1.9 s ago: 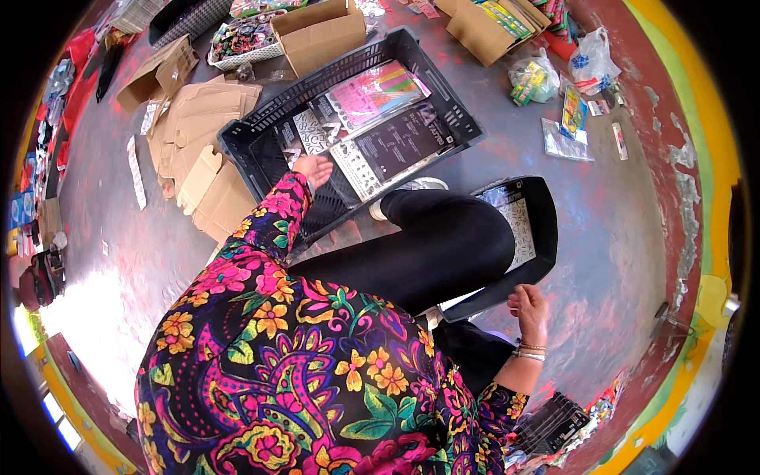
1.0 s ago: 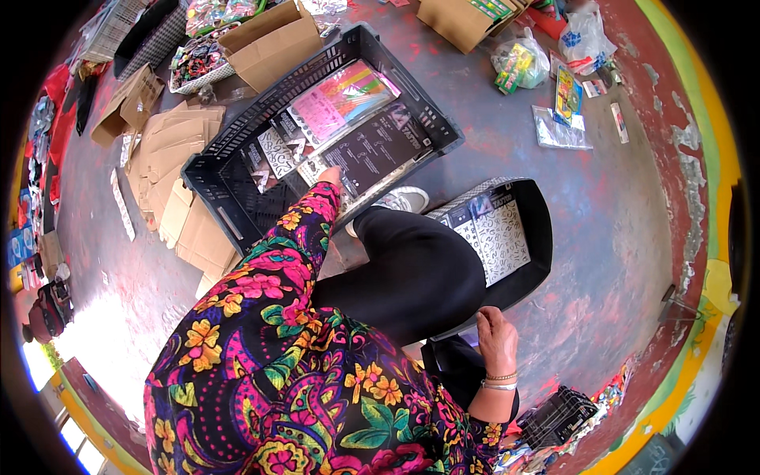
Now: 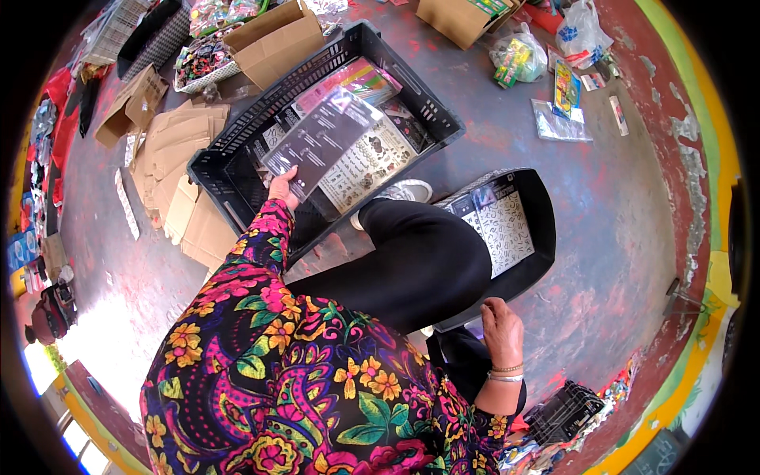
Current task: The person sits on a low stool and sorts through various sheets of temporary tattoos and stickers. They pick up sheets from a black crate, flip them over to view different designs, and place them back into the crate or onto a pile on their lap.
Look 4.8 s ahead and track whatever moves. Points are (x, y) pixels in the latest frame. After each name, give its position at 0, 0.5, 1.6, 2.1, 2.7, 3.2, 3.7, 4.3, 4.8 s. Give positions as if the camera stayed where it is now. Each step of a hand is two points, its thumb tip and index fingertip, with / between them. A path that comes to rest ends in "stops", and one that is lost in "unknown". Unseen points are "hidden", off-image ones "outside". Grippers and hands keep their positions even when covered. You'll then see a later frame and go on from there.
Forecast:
dark-backed alphabet tattoo packet: (322, 140) (345, 158) (369, 153) (374, 150) (339, 132) (404, 70) (446, 213) (439, 195) (439, 195)
stack of cream picture tattoo sheets: (368, 164) (368, 164) (373, 162) (375, 160) (351, 155) (466, 196) (545, 264) (541, 237) (543, 240)
left hand: (295, 166)/(297, 162) (318, 185)/(316, 186) (337, 163)/(344, 161) (342, 157)/(352, 155) (300, 153)/(310, 148) (290, 108)/(316, 95) (360, 154)/(374, 139) (345, 79)/(351, 78) (384, 176)/(404, 161)
right hand: (487, 307)/(490, 305) (480, 308)/(482, 305) (483, 314)/(488, 309) (482, 311)/(486, 308) (483, 299)/(487, 294) (543, 250)/(531, 230) (527, 263)/(519, 227) (487, 245)/(495, 226) (479, 245)/(483, 227)

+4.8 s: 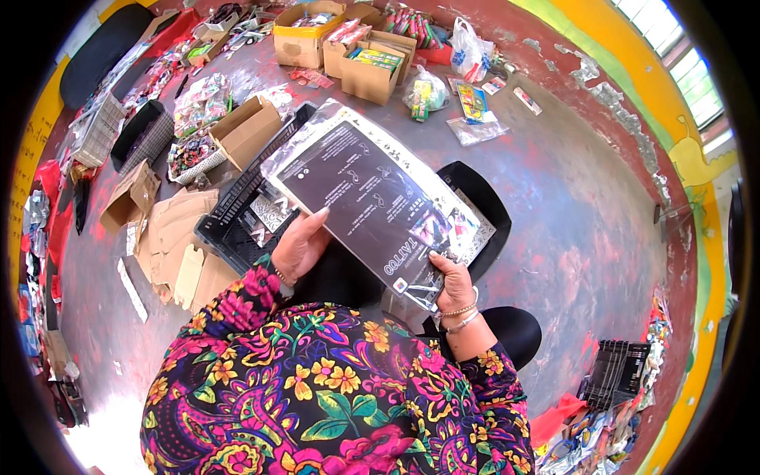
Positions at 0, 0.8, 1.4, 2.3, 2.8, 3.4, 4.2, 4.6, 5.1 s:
dark-backed alphabet tattoo packet: (366, 209) (516, 190) (536, 229) (573, 238) (574, 236) (449, 241) (461, 256) (461, 265) (470, 273)
stack of cream picture tattoo sheets: (401, 166) (482, 145) (461, 214) (451, 174) (417, 131) (417, 131) (425, 154) (427, 165) (477, 159)
left hand: (322, 210)/(338, 197) (467, 169)/(482, 170) (457, 170)/(476, 179) (424, 143)/(430, 135) (376, 104)/(380, 95) (374, 97)/(375, 91) (380, 101)/(382, 94) (383, 106)/(391, 102) (446, 148)/(456, 135)
right hand: (432, 255)/(431, 240) (524, 206)/(535, 196) (549, 247)/(548, 239) (587, 266)/(588, 259) (584, 264)/(588, 256) (472, 256)/(469, 254) (431, 262)/(432, 261) (425, 271)/(426, 271) (549, 203)/(545, 198)

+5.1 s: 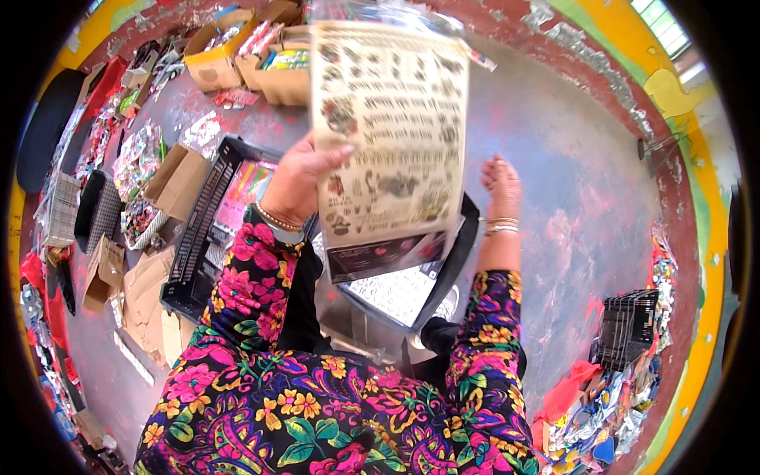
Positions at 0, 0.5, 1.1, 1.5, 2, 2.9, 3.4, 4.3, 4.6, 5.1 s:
stack of cream picture tattoo sheets: (387, 148) (447, 213) (455, 234) (444, 223) (442, 233) (456, 231) (459, 189) (461, 199) stops
left hand: (347, 149)/(358, 130) (391, 223)/(407, 210) (384, 225)/(402, 214) (371, 218)/(390, 206) (373, 228)/(388, 224) (372, 197)/(385, 184) (358, 138)/(374, 139) (357, 136)/(367, 139) (354, 141)/(366, 143) (357, 138)/(368, 145)
right hand: (498, 161)/(493, 157) (550, 215)/(549, 201) (522, 275)/(518, 236) (523, 281)/(521, 245) (522, 260)/(513, 251) (545, 230)/(541, 217) (564, 221)/(558, 209) (566, 222)/(551, 210) (562, 224)/(545, 212) (582, 210)/(554, 187)

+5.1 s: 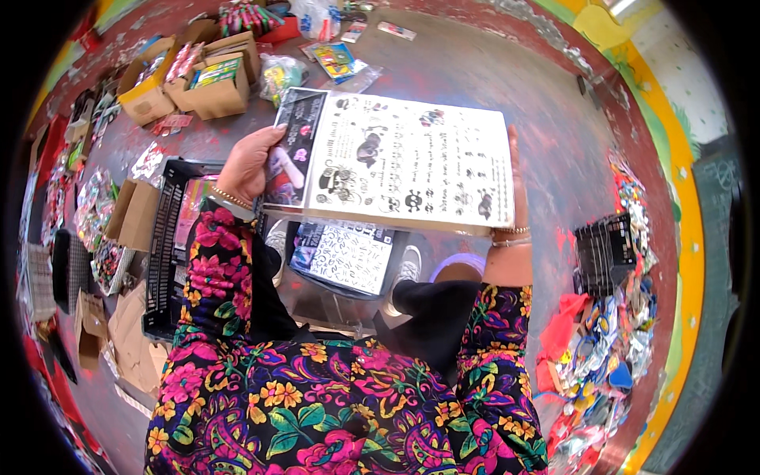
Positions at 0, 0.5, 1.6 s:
stack of cream picture tattoo sheets: (392, 160) (366, 114) (349, 114)
left hand: (283, 125)/(294, 129) (297, 137)/(318, 96) (302, 134)/(306, 114)
right hand: (519, 139)/(486, 125) (490, 140)/(479, 120) (495, 150)/(493, 133)

